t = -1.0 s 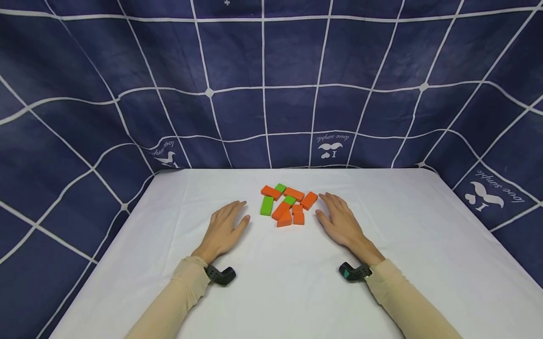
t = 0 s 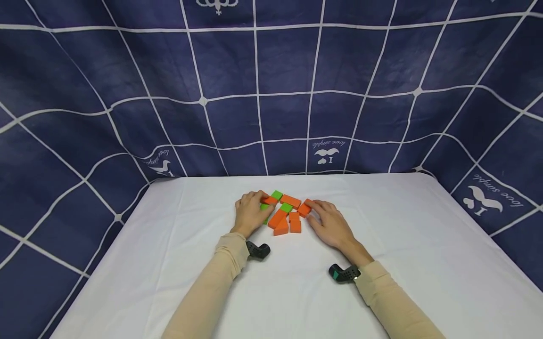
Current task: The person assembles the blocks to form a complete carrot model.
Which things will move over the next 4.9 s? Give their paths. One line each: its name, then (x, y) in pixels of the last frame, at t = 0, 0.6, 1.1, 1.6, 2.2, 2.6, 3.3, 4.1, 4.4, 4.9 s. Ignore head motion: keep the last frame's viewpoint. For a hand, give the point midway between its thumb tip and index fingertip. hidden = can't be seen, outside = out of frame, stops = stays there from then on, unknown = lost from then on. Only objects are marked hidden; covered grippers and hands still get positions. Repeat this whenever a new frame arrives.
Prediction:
orange rectangular block: (269, 201) (267, 197) (260, 211) (267, 251) (267, 253) stops
orange rectangular block: (305, 209) (306, 207) (307, 207) (308, 207) (288, 234) (278, 254) stops
left hand: (267, 202) (263, 198) (258, 214) (266, 255) (265, 256) stops
right hand: (305, 210) (308, 209) (308, 210) (310, 208) (288, 237) (278, 258) (274, 256) (275, 224) (271, 221) (277, 221)

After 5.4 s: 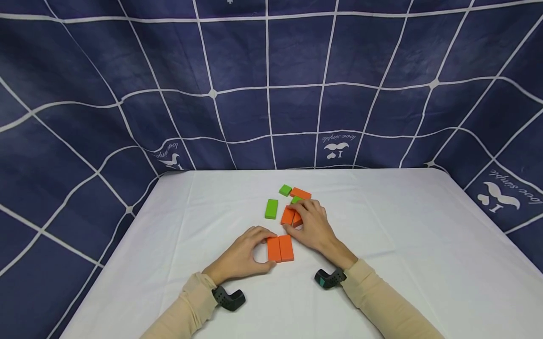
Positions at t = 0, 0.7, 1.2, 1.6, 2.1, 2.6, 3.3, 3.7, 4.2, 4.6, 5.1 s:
orange rectangular block: (288, 216) (295, 214) (305, 233) (301, 245) (301, 242) stops
small orange square block: (309, 218) (309, 218) (309, 218) (309, 218) (309, 218) (309, 218) (309, 218) (312, 219) (311, 221) (309, 224) (300, 239)
right hand: (284, 218) (290, 216) (299, 235) (294, 250) (294, 248) (294, 245) (294, 242) (307, 220) (311, 222) (308, 226) (298, 242)

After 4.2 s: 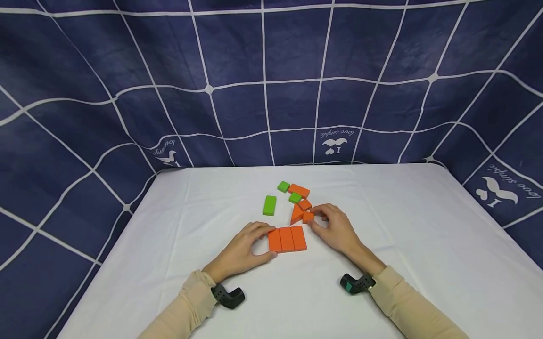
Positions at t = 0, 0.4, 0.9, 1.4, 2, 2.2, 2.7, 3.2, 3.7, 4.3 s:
small orange square block: (308, 218) (306, 221) (297, 236) (289, 253) (287, 258) stops
right hand: (309, 219) (306, 222) (296, 239) (287, 258) (285, 266) (285, 267) (284, 255) (287, 245) (294, 226) (304, 208)

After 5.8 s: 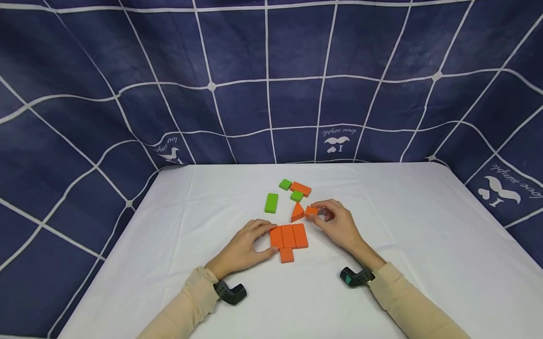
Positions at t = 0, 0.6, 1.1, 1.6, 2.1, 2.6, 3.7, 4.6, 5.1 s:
small orange square block: (311, 212) (305, 231) (302, 242) (302, 248) (299, 252) hidden (299, 253) stops
right hand: (308, 214) (303, 235) (298, 247) (298, 252) (295, 256) unknown

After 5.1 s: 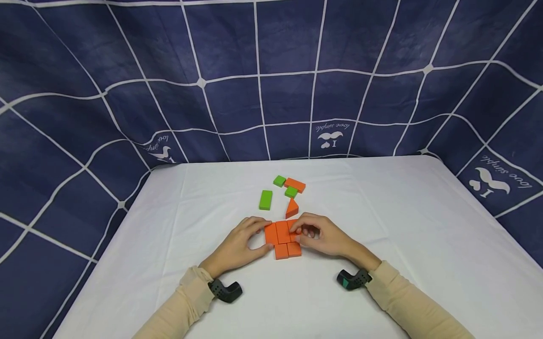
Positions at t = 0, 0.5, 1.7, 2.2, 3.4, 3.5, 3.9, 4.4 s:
orange rectangular block: (295, 185) (295, 185) (301, 187) (307, 189) (290, 255) (289, 259) stops
right hand: (291, 239) (294, 219) (307, 191) (314, 192) (297, 258) (295, 262) (294, 268) (295, 268)

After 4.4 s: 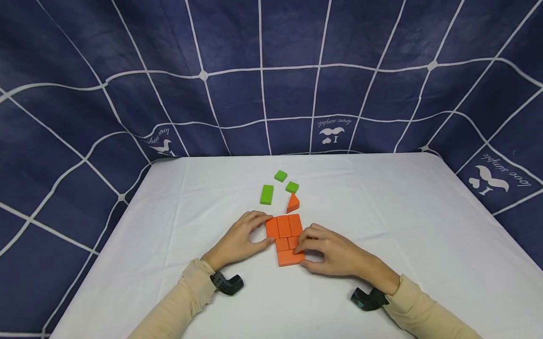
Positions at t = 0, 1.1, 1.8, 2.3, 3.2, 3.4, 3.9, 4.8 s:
orange triangular block: (293, 202) (292, 204) (294, 204) (294, 205) (296, 254) (295, 261) (294, 268) (293, 269)
right hand: (296, 263) (293, 203) (294, 205) (294, 209) (295, 261) (292, 269) (291, 276) (290, 265)

